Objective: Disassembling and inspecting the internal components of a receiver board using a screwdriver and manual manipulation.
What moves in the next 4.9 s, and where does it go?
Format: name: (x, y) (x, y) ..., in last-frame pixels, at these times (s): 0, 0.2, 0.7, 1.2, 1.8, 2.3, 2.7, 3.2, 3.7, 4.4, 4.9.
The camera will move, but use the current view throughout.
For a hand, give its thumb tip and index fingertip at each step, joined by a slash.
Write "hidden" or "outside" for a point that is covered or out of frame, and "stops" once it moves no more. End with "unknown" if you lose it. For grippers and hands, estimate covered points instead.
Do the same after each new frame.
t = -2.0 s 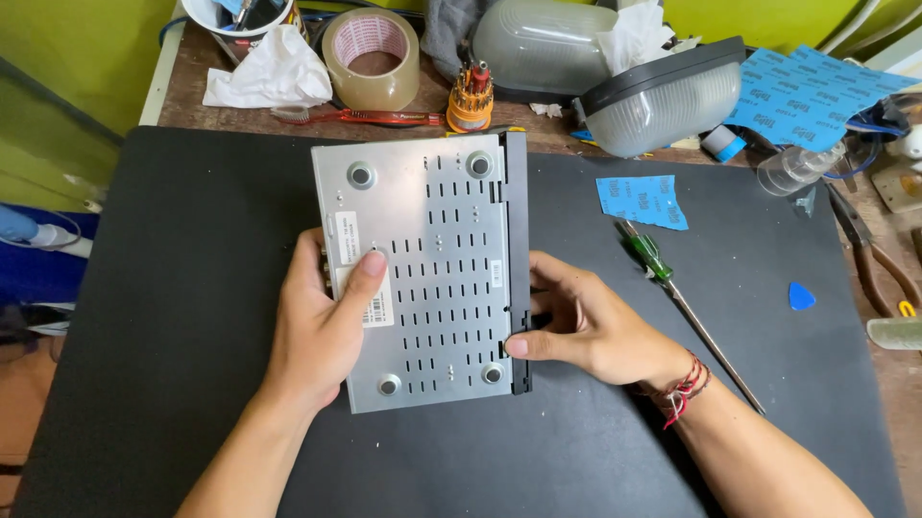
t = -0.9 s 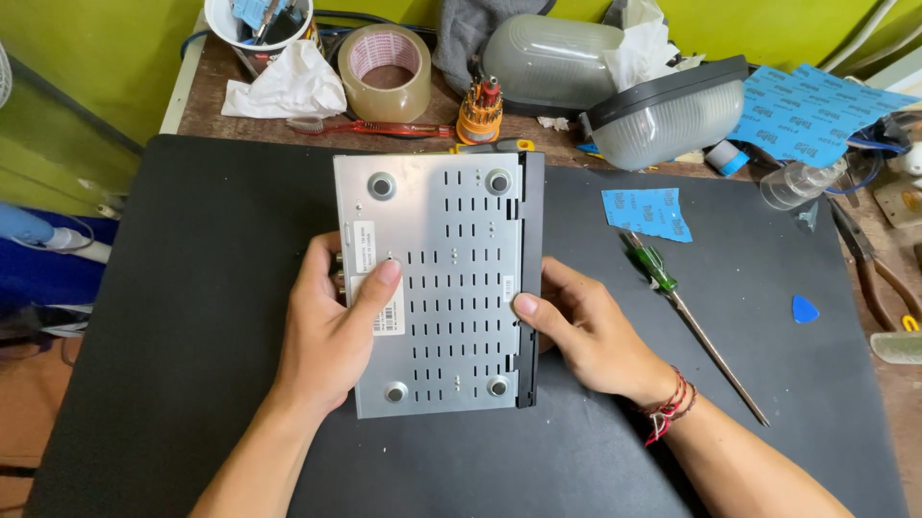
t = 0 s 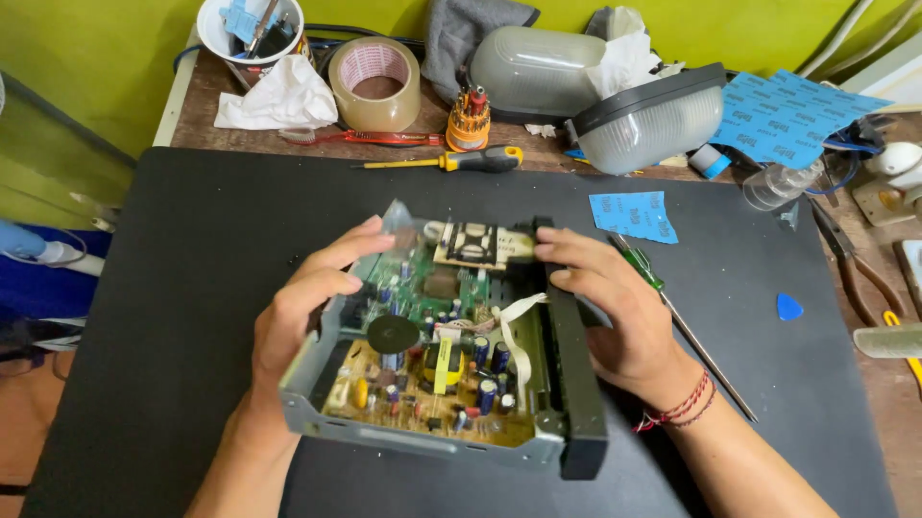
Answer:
metal receiver chassis with circuit boards: (436, 338) (450, 300) (479, 295) (477, 296) (471, 394) (474, 393) (475, 394) (472, 393) (472, 392) (470, 350) (453, 341)
black receiver front panel: (566, 338) (551, 295) (559, 281) (553, 289) (531, 327) (537, 334) (543, 336) (542, 331) (537, 330) (504, 265) (493, 261)
left hand: (331, 322)/(350, 295) (384, 312)/(370, 311) (387, 340)/(435, 323) (388, 341)/(420, 246) (420, 288)/(435, 268) (422, 270)/(435, 268) (423, 275)/(439, 268) (421, 278)/(441, 269) (418, 280)/(436, 269) (383, 259)/(398, 244) (377, 245)/(389, 229)
right hand: (559, 314)/(556, 282) (544, 277)/(547, 255) (576, 267)/(546, 245) (537, 270)/(559, 220) (506, 321)/(473, 275) (443, 278)/(437, 251) (456, 274)/(452, 256) (460, 265)/(458, 250) (478, 290)/(479, 258) (562, 295)/(546, 269) (564, 346)/(557, 280)

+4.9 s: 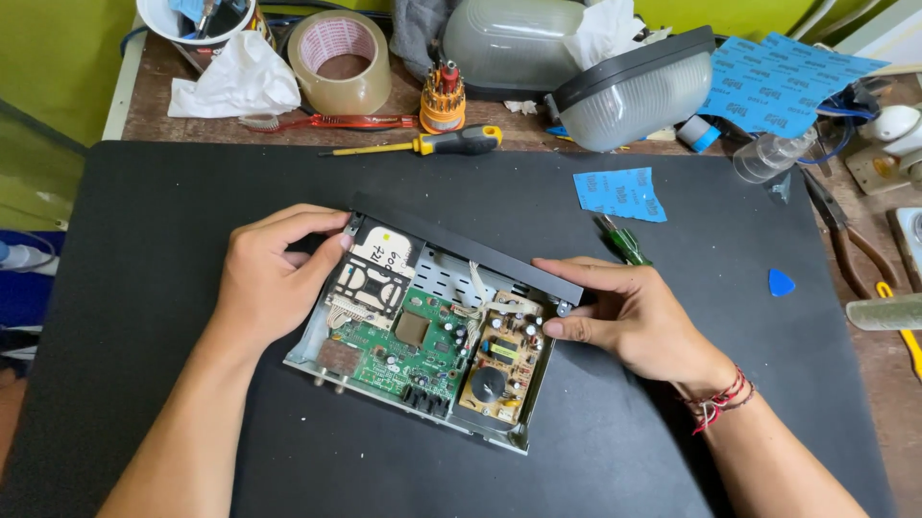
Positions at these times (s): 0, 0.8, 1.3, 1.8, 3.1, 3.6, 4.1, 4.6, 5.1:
metal receiver chassis with circuit boards: (429, 334) (428, 337) (427, 333) (433, 333) (441, 326) (444, 321) (443, 316) (443, 316) (441, 323)
black receiver front panel: (468, 248) (470, 245) (464, 247) (461, 237) (467, 240) (470, 237) (470, 231) (465, 226) (473, 237)
left hand: (344, 236)/(355, 218) (340, 234)/(352, 214) (342, 251)/(346, 213) (337, 255)/(325, 216) (342, 259)/(338, 210) (347, 252)/(351, 213) (335, 236)/(355, 218) (332, 221)/(355, 225) (352, 226)/(363, 223)
right hand: (547, 334)/(537, 265) (558, 307)/(538, 262) (567, 299)/(546, 265) (564, 272)/(539, 250) (579, 279)/(555, 239) (582, 270)/(565, 237) (584, 251)/(562, 232) (591, 237)/(571, 252) (585, 263)/(571, 241)

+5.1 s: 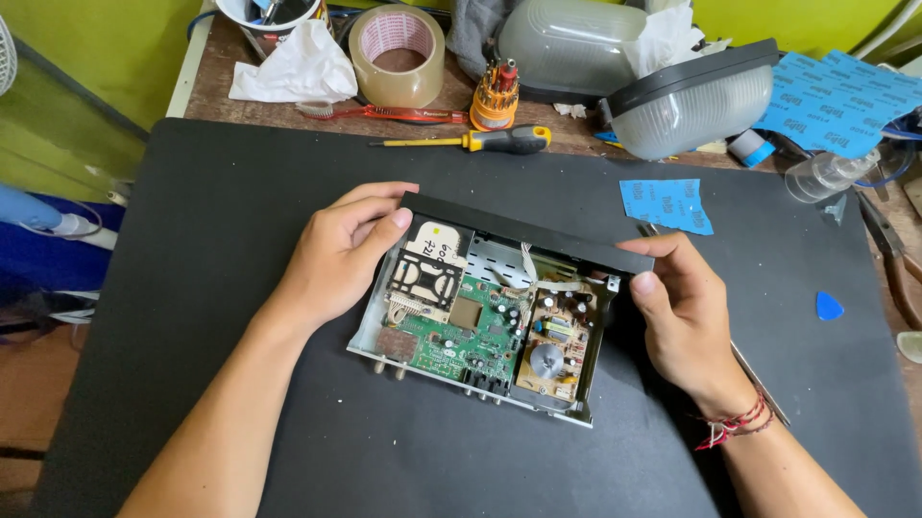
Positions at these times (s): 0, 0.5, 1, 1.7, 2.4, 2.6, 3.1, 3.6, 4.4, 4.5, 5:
metal receiver chassis with circuit boards: (487, 317) (489, 314) (490, 313) (483, 313) (483, 302) (483, 303) (482, 301) stops
black receiver front panel: (526, 233) (532, 229) (539, 224) (541, 219) (555, 222) (553, 222) (551, 226) (481, 192) stops
left hand: (410, 214)/(416, 212) (413, 229)/(410, 198) (417, 320)/(406, 246) (415, 319)/(402, 277) (411, 248)/(413, 225) (412, 250)/(414, 228) (417, 270)/(412, 230) (417, 270)/(403, 231) (498, 335)/(491, 302) (500, 339)/(484, 302) (494, 334)/(484, 298)
right hand: (639, 268)/(622, 245) (619, 268)/(630, 264) (624, 254)/(620, 243) (632, 248)/(630, 231) (624, 262)/(613, 248) (618, 267)/(610, 249) (613, 275)/(635, 222) (506, 285)/(520, 266) (509, 271)/(534, 276) (509, 271)/(534, 277) (502, 274)/(524, 274)

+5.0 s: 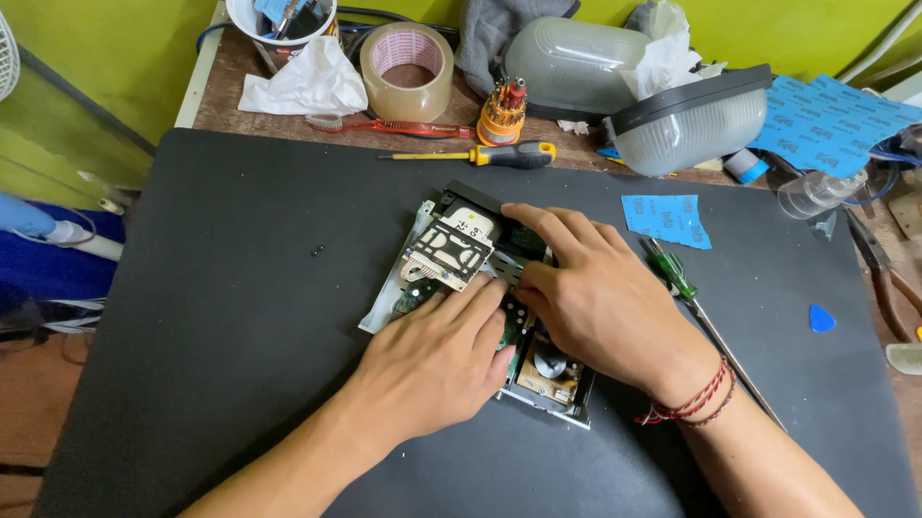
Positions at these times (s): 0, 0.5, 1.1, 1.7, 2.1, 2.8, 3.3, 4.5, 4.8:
left hand: (507, 348)/(495, 312) (516, 356)/(503, 297) (511, 352)/(499, 306) (516, 349)/(504, 299) (514, 351)/(505, 302) (527, 358)/(496, 330) (528, 361)/(505, 311) (522, 359)/(508, 302) (518, 358)/(510, 306)
right hand: (515, 290)/(536, 289) (512, 289)/(537, 283) (510, 301)/(526, 289) (510, 299)/(523, 286) (512, 292)/(536, 287) (510, 293)/(510, 282) (520, 295)/(545, 290) (529, 327)/(546, 332) (537, 323)/(544, 338)

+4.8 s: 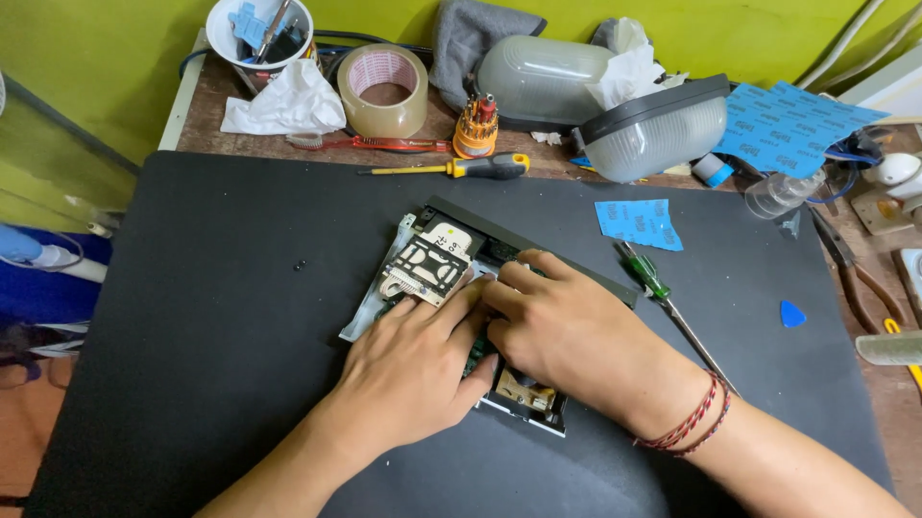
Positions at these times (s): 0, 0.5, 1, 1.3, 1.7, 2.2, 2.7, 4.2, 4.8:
black receiver front panel: (524, 245) (524, 245) (524, 245) (524, 245) (542, 260) (526, 249) (520, 248) (505, 246) (505, 246)
left hand: (494, 360)/(486, 310) (493, 362)/(480, 316) (493, 362)/(486, 311) (494, 352)/(477, 351) (517, 345)/(499, 331) (516, 338)/(507, 323) (518, 334)/(514, 324) (495, 351)/(471, 342) (492, 339)/(471, 339)
right hand: (511, 325)/(518, 340) (508, 334)/(498, 335) (527, 288)/(526, 290) (602, 272)/(601, 242) (601, 303)/(590, 272) (591, 291)/(586, 264) (585, 283)/(582, 258) (514, 326)/(533, 335) (509, 319)/(530, 329)

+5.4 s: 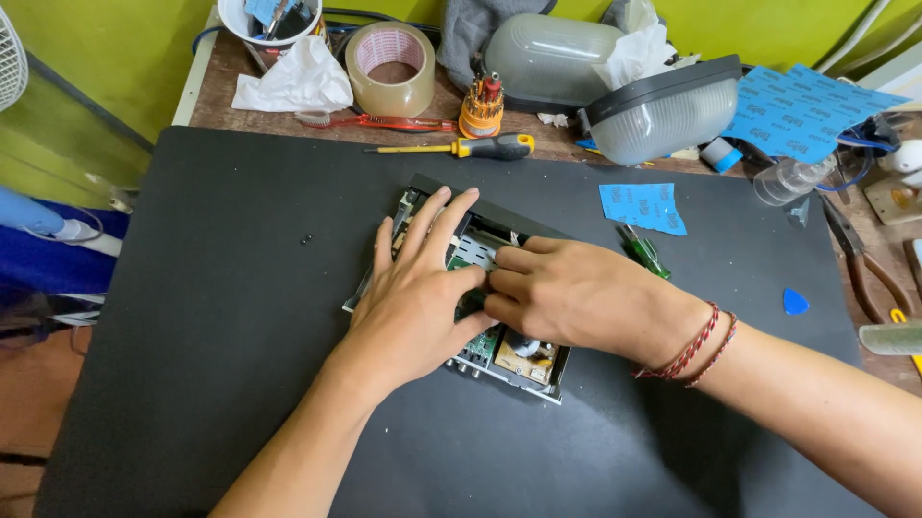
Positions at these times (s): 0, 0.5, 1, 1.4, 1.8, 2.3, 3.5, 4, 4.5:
left hand: (492, 313)/(464, 310) (495, 319)/(469, 318) (493, 318)/(469, 313) (491, 316)/(471, 311) (494, 316)/(471, 311) (494, 315)/(474, 311) (493, 303)/(470, 307) (497, 311)/(489, 294) (483, 278)/(480, 278)
right hand: (502, 303)/(520, 310) (514, 304)/(520, 308) (521, 305)/(527, 311) (520, 300)/(528, 311) (520, 296)/(535, 306) (503, 308)/(519, 309) (506, 307)/(514, 312) (543, 273)/(534, 270) (606, 267)/(615, 207)

